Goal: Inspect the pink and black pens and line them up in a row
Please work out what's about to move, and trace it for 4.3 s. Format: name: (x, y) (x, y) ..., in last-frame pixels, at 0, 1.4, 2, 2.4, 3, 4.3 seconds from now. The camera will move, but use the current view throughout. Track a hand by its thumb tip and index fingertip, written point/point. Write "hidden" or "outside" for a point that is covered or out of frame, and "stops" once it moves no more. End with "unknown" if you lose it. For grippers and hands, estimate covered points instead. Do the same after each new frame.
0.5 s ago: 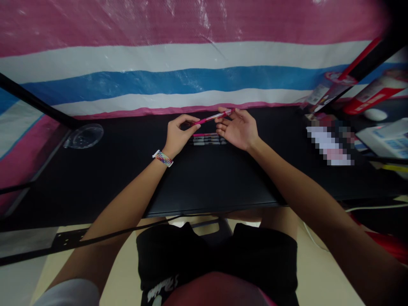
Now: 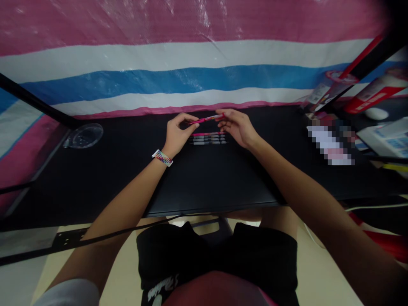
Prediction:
pink pen: (207, 120) (208, 131) stops
black pen with grey grip: (209, 143) (209, 143) (209, 143) (209, 143) (200, 144) (209, 137)
left hand: (199, 124)/(198, 121) (191, 120)/(194, 120) (193, 120)/(199, 120) (192, 119)/(198, 122) (188, 118)/(190, 124) (207, 130)/(206, 132)
right hand: (224, 112)/(219, 113) (229, 120)/(223, 114) (221, 122)/(217, 112) (219, 124)/(213, 115) (205, 145)/(203, 148) (210, 138)/(206, 137)

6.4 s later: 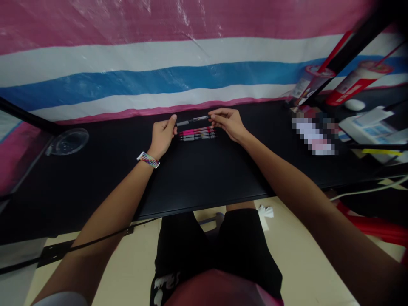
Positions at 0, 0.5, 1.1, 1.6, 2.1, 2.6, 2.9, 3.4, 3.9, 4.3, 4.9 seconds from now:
black pen with grey grip: (193, 121) (200, 117) (201, 116) (198, 119) (196, 121) (195, 121) (195, 121) (196, 121) (195, 117) stops
left hand: (177, 114)/(176, 134) (179, 122)/(179, 118) (179, 123)/(178, 119) (184, 123)/(183, 122) (183, 122)/(181, 120) (184, 125)/(181, 117) (183, 127)/(181, 118) (184, 126)/(185, 122) (183, 123)/(182, 118) stops
right hand: (208, 116)/(210, 115) (218, 115)/(217, 111) (220, 113)/(220, 111) (212, 118)/(214, 116) (211, 119)/(210, 116) (209, 119)/(207, 117) (209, 120)/(208, 117) (209, 119)/(209, 117) (215, 112)/(203, 112) (214, 113)/(206, 112) (215, 111)/(208, 110)

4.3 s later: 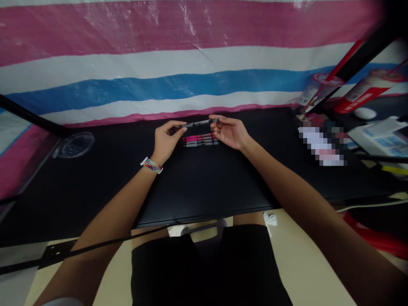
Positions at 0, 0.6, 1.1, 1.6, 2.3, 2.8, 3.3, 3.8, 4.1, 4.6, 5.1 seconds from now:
pink pen: (200, 136) (200, 136) (200, 136) (200, 136) (200, 136) (200, 136) (203, 140) (202, 149) stops
pink pen: (200, 139) (200, 139) (200, 139) (200, 139) (200, 139) (200, 139) (204, 143) (202, 152) stops
black pen with grey grip: (200, 123) (200, 122) (201, 123) (200, 128) (201, 134) (202, 134) (204, 137) (201, 146) stops
black pen with grey grip: (201, 144) (201, 144) (201, 144) (201, 144) (201, 144) (201, 144) (204, 149) (203, 159) (200, 159) (198, 159) (199, 128)
black pen with grey grip: (201, 142) (201, 142) (201, 142) (201, 142) (201, 142) (201, 142) (204, 147) (203, 155) stops
left hand: (186, 129)/(186, 124) (187, 129)/(187, 124) (188, 129)/(188, 125) (186, 130)/(188, 127) (186, 135)/(190, 136) (184, 127)/(187, 123) (187, 136)/(192, 130) (185, 146)/(190, 140) (182, 145)/(186, 140) (191, 144)/(194, 143) (188, 132)/(188, 128)
right hand: (218, 120)/(210, 118) (218, 118)/(212, 117) (219, 115)/(212, 117) (214, 128)/(210, 126) (216, 132)/(211, 134) (217, 125)/(212, 119) (217, 131)/(210, 121) (216, 141)/(207, 135) (210, 161)/(205, 164) (211, 156)/(206, 158) (210, 122)/(209, 126)

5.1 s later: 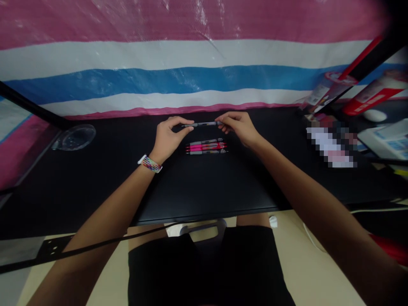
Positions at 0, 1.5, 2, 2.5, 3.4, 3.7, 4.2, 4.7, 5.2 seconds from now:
left hand: (194, 128)/(194, 123) (194, 130)/(193, 129) (196, 129)/(189, 142) (192, 126)/(190, 131) (185, 124)/(184, 124) (187, 124)/(186, 126) (190, 126)/(188, 118) (192, 127)/(191, 127) (192, 130)/(192, 126)
right hand: (217, 118)/(215, 122) (215, 121)/(215, 122) (214, 129)/(216, 125) (218, 124)/(218, 122) (224, 122)/(224, 118) (223, 122)/(223, 119) (219, 126)/(217, 122) stops

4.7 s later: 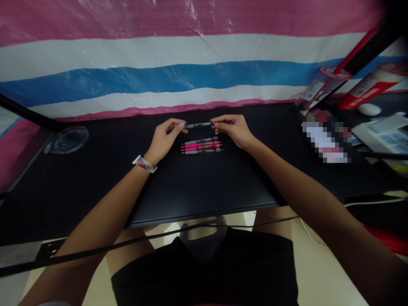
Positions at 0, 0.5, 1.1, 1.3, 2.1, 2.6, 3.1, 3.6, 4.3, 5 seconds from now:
black pen with grey grip: (199, 125) (198, 125) (200, 121) (200, 120) (199, 125) (202, 123) (199, 130) (202, 137) stops
black pen with grey grip: (202, 151) (202, 151) (202, 151) (202, 151) (202, 151) (202, 151) (202, 151) (202, 151) (202, 152) (192, 153)
left hand: (186, 126)/(185, 126) (186, 129)/(186, 125) (186, 127)/(185, 123) (187, 126)/(185, 123) (189, 128)/(188, 129) (188, 128)/(188, 128) (190, 133)/(189, 131) (189, 136)/(192, 137) (183, 124)/(188, 126) (184, 125)/(189, 130)
right hand: (213, 125)/(211, 121) (215, 123)/(211, 120) (218, 115)/(209, 114) (218, 112)/(207, 115) (211, 120)/(208, 122) (218, 111)/(209, 115) (212, 128)/(209, 127) (215, 135)/(211, 135) (216, 125)/(210, 119) (197, 152)/(195, 157)

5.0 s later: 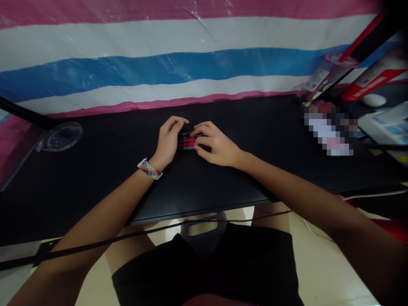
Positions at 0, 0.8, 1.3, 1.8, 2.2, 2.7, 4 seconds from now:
black pen with grey grip: (191, 148) (196, 151) (198, 128) (199, 122) (199, 123) (197, 123) (198, 116)
left hand: (182, 119)/(187, 124) (190, 123)/(193, 133) (193, 128)/(192, 126) (189, 125)/(186, 123) (189, 127)/(188, 124) (186, 122)/(186, 129) (174, 110)/(172, 134)
right hand: (196, 147)/(194, 152) (196, 152)/(189, 154) (205, 122)/(205, 127) (211, 120)/(213, 119) (211, 119)/(214, 119) (210, 120)/(214, 117) (217, 112)/(220, 111)

